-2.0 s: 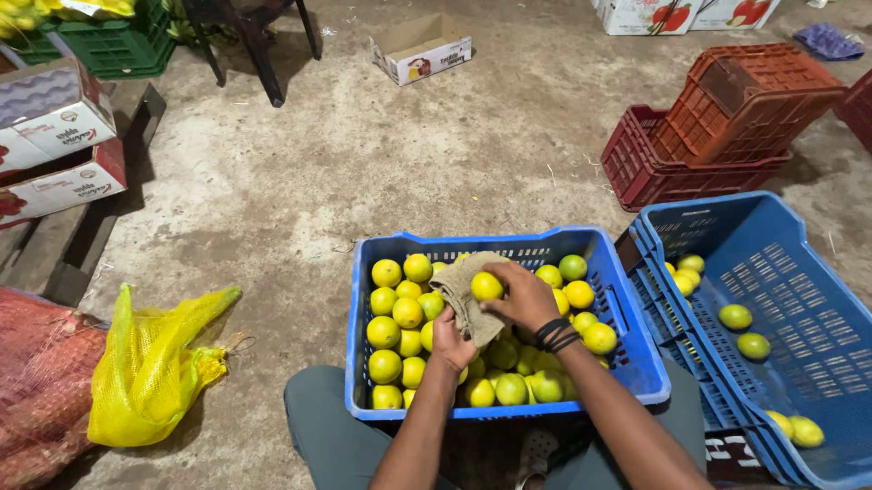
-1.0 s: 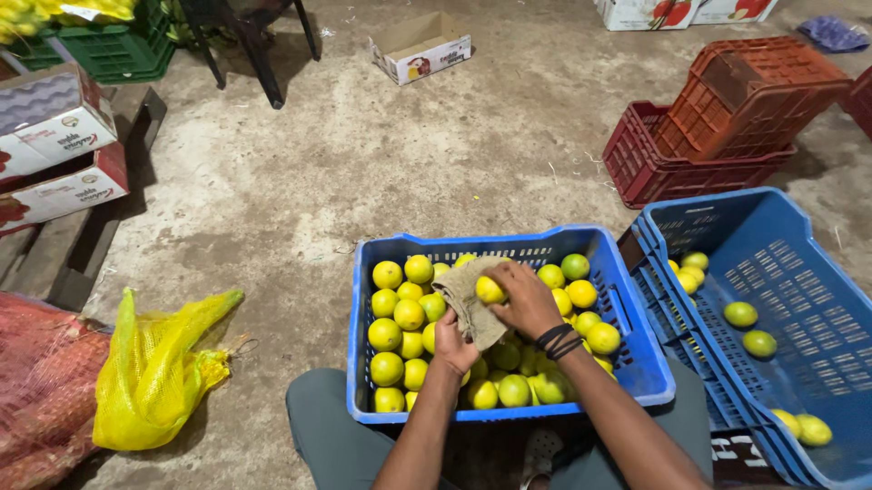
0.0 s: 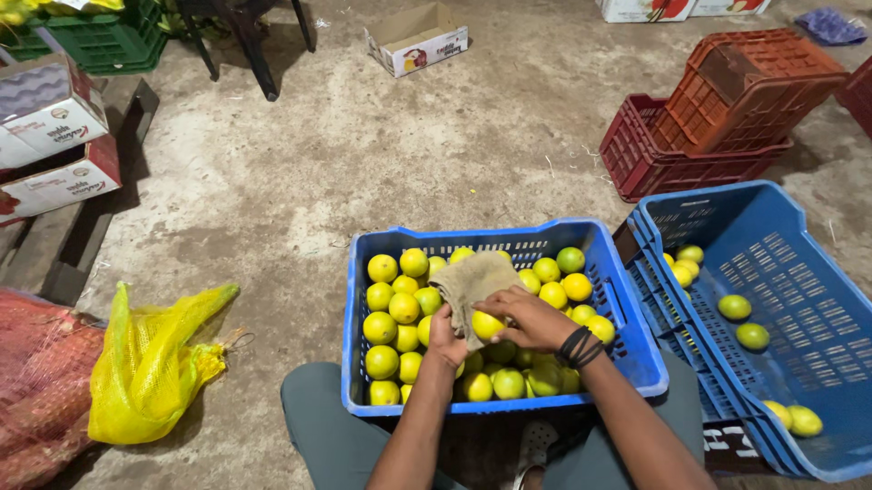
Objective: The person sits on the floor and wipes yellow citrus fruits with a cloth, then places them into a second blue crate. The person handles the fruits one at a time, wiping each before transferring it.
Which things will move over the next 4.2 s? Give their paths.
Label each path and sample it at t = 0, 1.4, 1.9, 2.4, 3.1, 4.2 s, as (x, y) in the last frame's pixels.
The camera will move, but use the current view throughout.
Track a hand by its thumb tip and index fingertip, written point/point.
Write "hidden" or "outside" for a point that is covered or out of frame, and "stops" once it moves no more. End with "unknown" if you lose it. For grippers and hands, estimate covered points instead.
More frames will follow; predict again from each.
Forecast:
beige wiping cloth: (473, 284) (454, 284) (444, 283) (458, 284) (451, 282) (448, 284)
yellow-green citrus fruit: hidden hidden hidden (561, 280) (471, 289) (468, 300)
left hand: (455, 299)/(479, 289) (427, 296)/(444, 278) (417, 300)/(432, 280) (428, 295)/(445, 278) (438, 296)/(460, 281) (440, 299)/(461, 286)
right hand: (495, 343)/(476, 307) (501, 281)/(492, 254) (493, 301)/(489, 264) (558, 294)/(545, 270) (472, 293)/(477, 270) (468, 318)/(459, 285)

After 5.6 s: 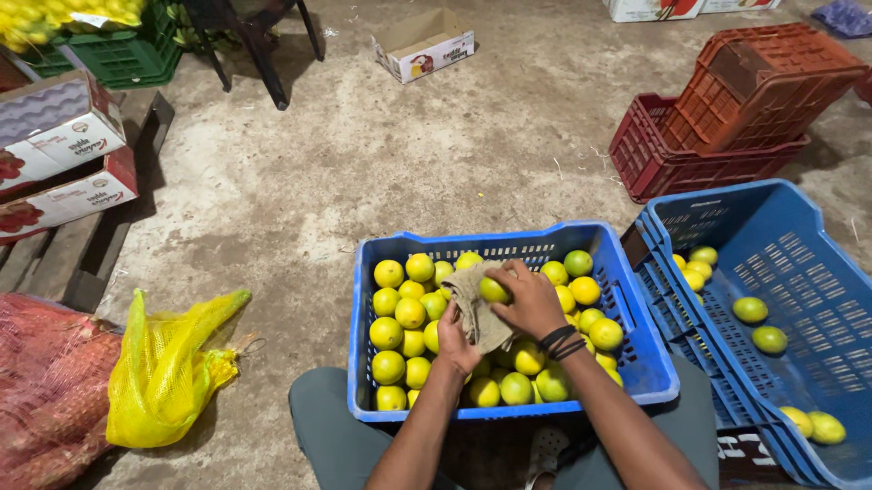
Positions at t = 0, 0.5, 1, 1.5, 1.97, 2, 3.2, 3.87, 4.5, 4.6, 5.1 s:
beige wiping cloth: (471, 302) (470, 276) (473, 273) (463, 290) (459, 292) (459, 289) (464, 297) (462, 291) (465, 295) (466, 295) (461, 289)
yellow-green citrus fruit: (495, 286) (472, 316) (482, 301) (479, 291) (479, 289) (475, 295) (485, 288) (478, 300) (484, 300) (486, 299) (482, 293)
left hand: (453, 299)/(481, 290) (433, 293)/(455, 276) (437, 285)/(463, 273) (436, 287)/(469, 277) (436, 286)/(468, 274) (436, 287)/(468, 275) (446, 285)/(476, 277) (454, 292)/(478, 285) (458, 293)/(480, 285) (458, 291)/(481, 284) (452, 290)/(474, 280)
right hand: (490, 311)/(489, 279) (471, 337)/(462, 298) (471, 309)/(470, 279) (472, 302)/(479, 273) (475, 303)/(477, 271) (472, 304)/(474, 273) (474, 301)/(481, 274) (471, 312)/(479, 283) (479, 313)/(484, 284) (482, 311)/(488, 283) (478, 309)/(484, 274)

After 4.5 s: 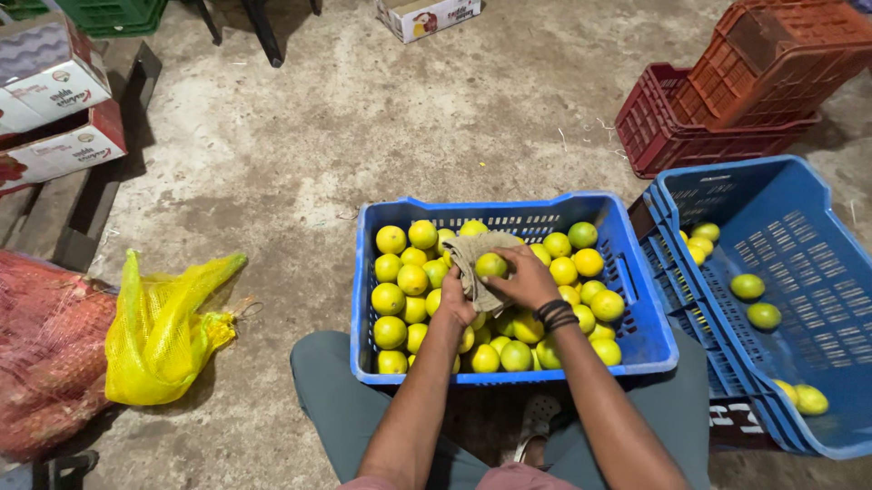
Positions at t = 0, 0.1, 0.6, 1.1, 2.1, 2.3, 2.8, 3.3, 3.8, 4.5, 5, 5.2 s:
yellow-green citrus fruit: (490, 267) (492, 266) (489, 260) (490, 265) (496, 262) (494, 268) (490, 276) (490, 267) (499, 264) (498, 268) (508, 259) (504, 269)
right hand: (485, 279)/(490, 251) (488, 278)/(494, 250) (484, 275)/(491, 241) (484, 278)/(493, 247) (489, 274)/(497, 243) (489, 279)/(491, 251) (486, 286)/(486, 259) (490, 282)/(494, 250) (490, 281)/(497, 246) (490, 280)/(499, 246) (496, 277)/(516, 241) (496, 286)/(502, 255)

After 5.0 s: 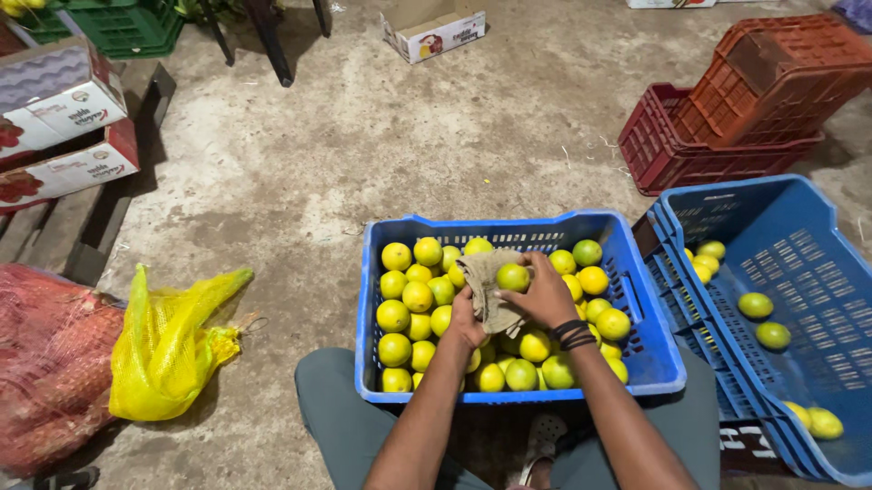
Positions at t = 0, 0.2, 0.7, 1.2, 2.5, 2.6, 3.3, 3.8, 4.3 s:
beige wiping cloth: (485, 286) (486, 282) (479, 282) (492, 281) (486, 273) (485, 275) (475, 269) stops
yellow-green citrus fruit: (512, 278) (509, 288) (501, 285) (537, 313) (730, 301) stops
left hand: (475, 279)/(496, 273) (474, 278)/(493, 270) (475, 277)/(498, 271) (468, 278)/(494, 270) (438, 271)/(474, 256) (437, 271)/(470, 257) (444, 270)/(475, 257) (448, 270)/(481, 257) (450, 269)/(485, 260)
right hand: (501, 295)/(520, 260) (501, 305)/(506, 273) (500, 303)/(495, 271) (533, 332)/(536, 294) (543, 334)/(526, 302) (545, 333)/(531, 301) (488, 309)/(483, 270) (496, 308)/(494, 273) (500, 299)/(502, 276)

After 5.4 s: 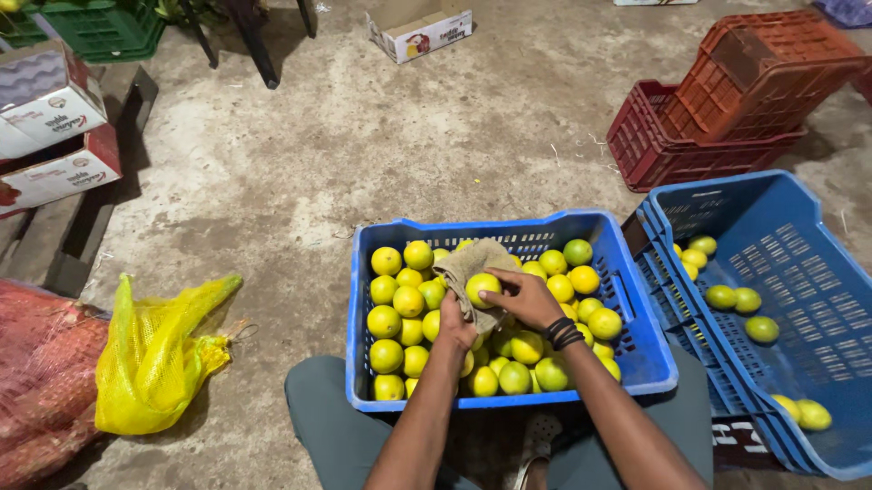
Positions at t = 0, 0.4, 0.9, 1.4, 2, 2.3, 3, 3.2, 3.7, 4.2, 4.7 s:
right hand: (485, 299)/(489, 276) (477, 303)/(488, 280) (477, 302)/(478, 281) (483, 297)/(481, 271) (486, 283)/(497, 261) (479, 300)/(485, 269) (484, 280)/(490, 257) (477, 295)/(477, 264) (477, 292)/(485, 260) stops

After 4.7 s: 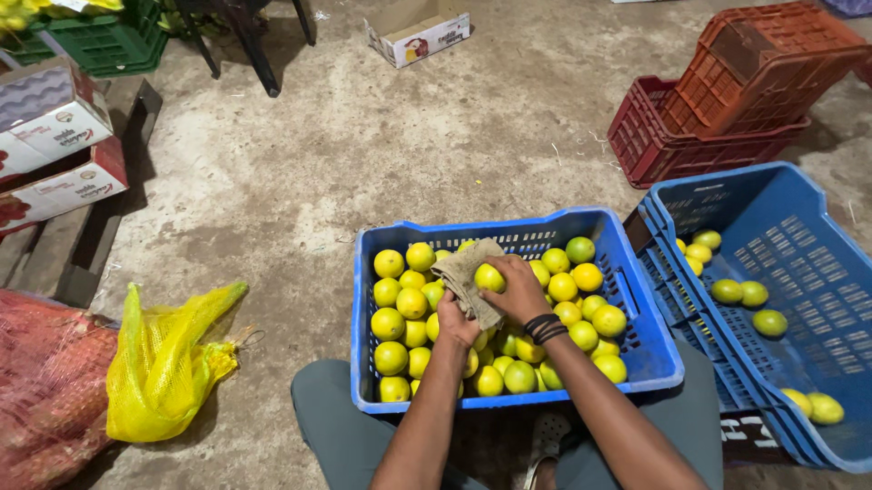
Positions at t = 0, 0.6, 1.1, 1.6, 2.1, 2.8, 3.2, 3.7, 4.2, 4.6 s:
beige wiping cloth: (465, 278) (463, 277) (464, 277) (472, 294) (479, 300) (475, 277) (475, 273) (473, 282) (472, 289) (469, 281)
yellow citrus fruit: (489, 278) (482, 283) (487, 283) (488, 278) (492, 278) (490, 303) (486, 290) (490, 292) (491, 291) (484, 286)
left hand: (455, 280)/(472, 269) (454, 283)/(472, 270) (455, 282)/(473, 269) (464, 284)/(483, 274) (469, 285)/(490, 279) (462, 286)/(486, 276) (462, 285)/(484, 275) (463, 284)/(483, 273) (466, 283)/(490, 274) (460, 282)/(482, 271)
right hand: (480, 293)/(487, 258) (475, 298)/(482, 264) (480, 299)/(487, 265) (491, 299)/(482, 263) (488, 294)/(477, 264) (490, 317)/(488, 286) (485, 306)/(485, 274) (495, 314)/(493, 279) (486, 306)/(482, 273) (480, 303)/(475, 271)

